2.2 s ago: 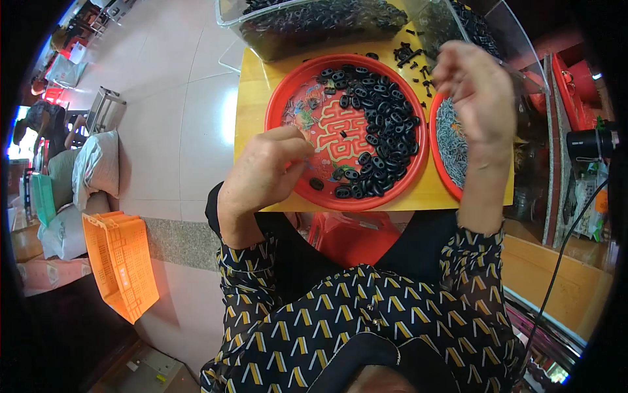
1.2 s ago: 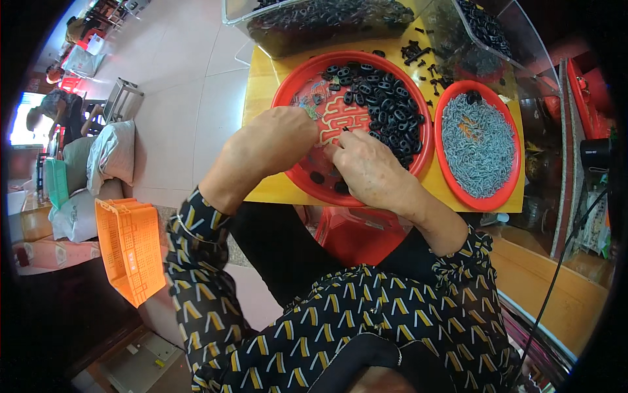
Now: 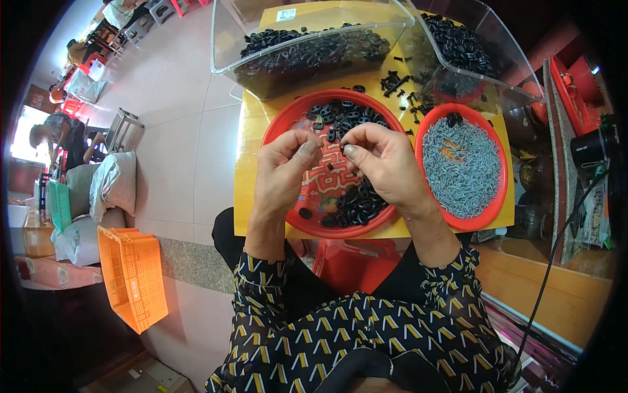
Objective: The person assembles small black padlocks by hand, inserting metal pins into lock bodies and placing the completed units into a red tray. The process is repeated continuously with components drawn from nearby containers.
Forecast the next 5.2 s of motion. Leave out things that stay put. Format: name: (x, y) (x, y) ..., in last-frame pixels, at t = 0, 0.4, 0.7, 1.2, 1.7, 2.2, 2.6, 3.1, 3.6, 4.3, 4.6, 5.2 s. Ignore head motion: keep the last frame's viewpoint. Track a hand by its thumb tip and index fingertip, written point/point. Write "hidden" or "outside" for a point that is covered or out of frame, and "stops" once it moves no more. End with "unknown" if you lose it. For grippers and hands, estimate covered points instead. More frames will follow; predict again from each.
black oval lock body: (305, 213) (305, 213) (305, 213) (305, 213) (305, 213) (305, 213) (305, 213) hidden hidden (318, 160) (319, 159) (321, 164)
small black lock insert: (343, 146) (338, 150) (336, 154) (336, 157) (337, 150) (336, 157) (334, 157) (343, 149) (339, 151) (335, 152) stops
left hand: (314, 141)/(321, 145) (322, 148)/(330, 158) (325, 153)/(331, 161) (329, 157)/(325, 161) (306, 141)/(322, 146) (328, 157)/(329, 161) (328, 159)/(329, 161) (307, 211)/(306, 201) (330, 171)/(330, 167) (322, 165)/(320, 151) (316, 162)/(315, 150) (315, 160)/(314, 153)
right hand: (346, 150)/(344, 146) (344, 153)/(341, 149) (341, 157)/(338, 150) (339, 159)/(339, 157) (342, 151)/(340, 151) (338, 158)/(336, 158) (337, 158)/(336, 158) (346, 149)/(346, 148) (345, 151)/(340, 150) (342, 152)/(337, 150) stops

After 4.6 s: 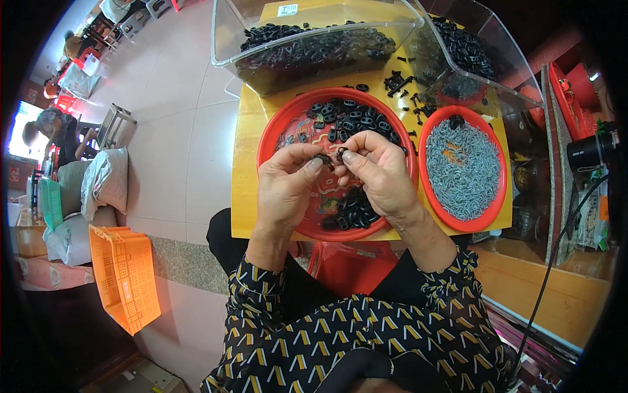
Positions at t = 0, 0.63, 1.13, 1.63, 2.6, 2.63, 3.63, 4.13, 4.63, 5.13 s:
left hand: (319, 162)/(318, 149) (318, 160)/(317, 153) (321, 165)/(320, 152) (321, 167)/(321, 147) (330, 175)/(334, 154) (330, 175)/(334, 154) (322, 170)/(322, 150) (321, 164)/(322, 143) (329, 171)/(329, 147) (332, 175)/(333, 152)
right hand: (348, 152)/(343, 151) (343, 155)/(341, 154) (343, 157)/(339, 156) (346, 158)/(343, 157) (343, 164)/(342, 165) (342, 164)/(342, 165) (344, 161)/(333, 157) (351, 158)/(343, 149) (350, 159)/(345, 151) (349, 163)/(346, 159)

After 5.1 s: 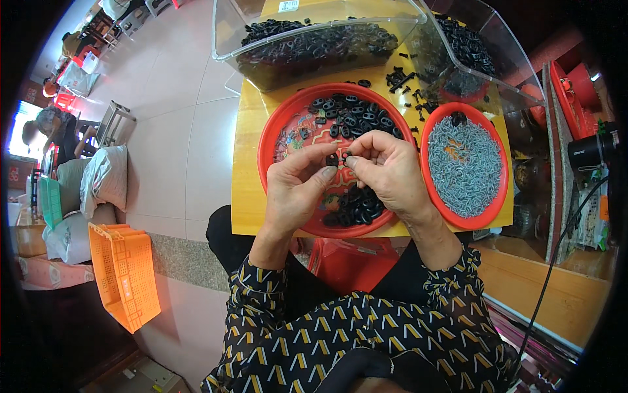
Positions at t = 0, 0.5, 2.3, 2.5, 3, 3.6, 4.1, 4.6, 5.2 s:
left hand: (334, 170)/(335, 148) (336, 172)/(338, 150) (335, 167)/(335, 140) (337, 167)/(337, 141) (269, 150)/(262, 130) (275, 194)/(271, 180) (277, 189)/(274, 181) (277, 192)/(274, 183) (274, 193)/(269, 186)
right hand: (351, 159)/(348, 155) (347, 161)/(345, 157) (352, 155)/(346, 152) (353, 158)/(347, 154) (496, 45)/(493, 47) (319, 182)/(322, 178) (298, 171)/(300, 167) (313, 160)/(313, 158) (312, 147)/(310, 143)

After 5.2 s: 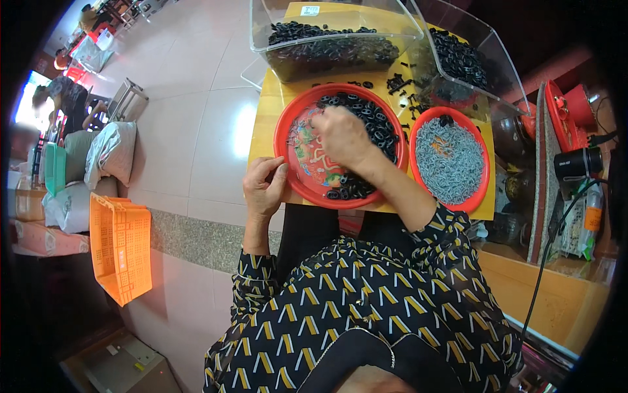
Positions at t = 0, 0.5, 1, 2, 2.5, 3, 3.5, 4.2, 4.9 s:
small black lock insert: hidden hidden hidden (358, 163) (350, 165) (351, 164) (349, 164) (351, 163) (374, 161)
left hand: (285, 167)/(281, 161) (289, 167)/(286, 162) (332, 148)/(337, 140) (334, 152)/(335, 149) (343, 160)/(343, 156) (337, 159)/(337, 149) (339, 160)/(338, 150) (346, 161)/(348, 157) (335, 127)/(338, 119)
right hand: (322, 131)/(321, 128) (322, 125)/(317, 115) (375, 146)/(373, 141) (362, 162)/(356, 157) (352, 164)/(350, 160) (353, 166)/(352, 160) (351, 167)/(352, 163) (352, 165)/(352, 162) (375, 161)/(373, 155)

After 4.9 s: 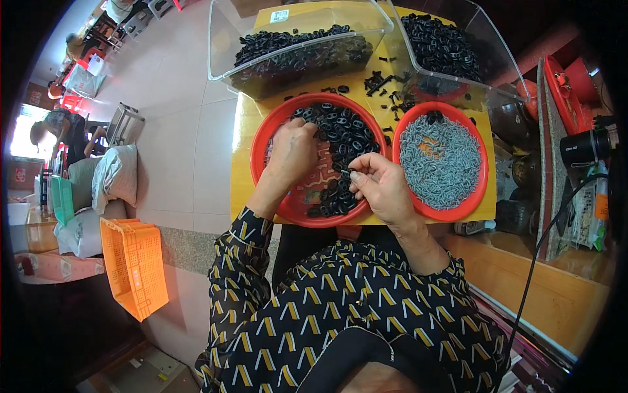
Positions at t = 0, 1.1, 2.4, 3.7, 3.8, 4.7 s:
small black lock insert: (351, 174) (335, 174) (330, 183) (324, 178) hidden hidden
left hand: (313, 140)/(314, 131) (314, 180)/(318, 164) (321, 186)/(325, 170) (312, 184)/(316, 163) (317, 185)/(320, 164) (315, 199)/(314, 187)
right hand: (352, 175)/(350, 167) (335, 177)/(336, 172) (333, 182)/(330, 175) (328, 181)/(323, 178) (327, 181)/(325, 182) (326, 126)/(328, 122)

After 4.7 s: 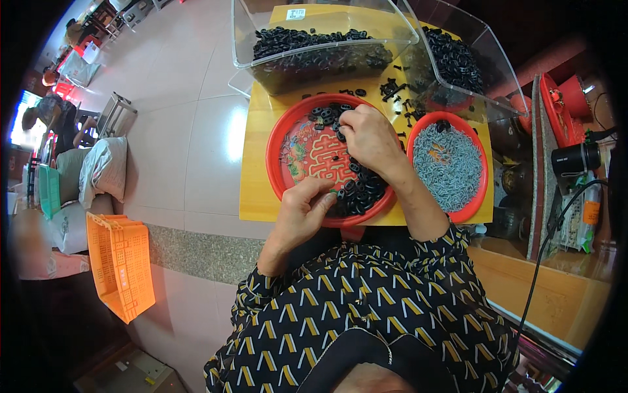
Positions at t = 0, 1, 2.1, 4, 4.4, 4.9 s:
left hand: (332, 198)/(331, 186) (314, 133)/(312, 129) (315, 140)/(317, 138) (334, 171)/(334, 156) (334, 173)/(334, 160) (337, 175)/(336, 163)
right hand: (344, 127)/(346, 123) (333, 137)/(332, 130) (345, 142)/(349, 141) (343, 174)/(340, 167) (353, 177)/(349, 171) (351, 179)/(350, 174)

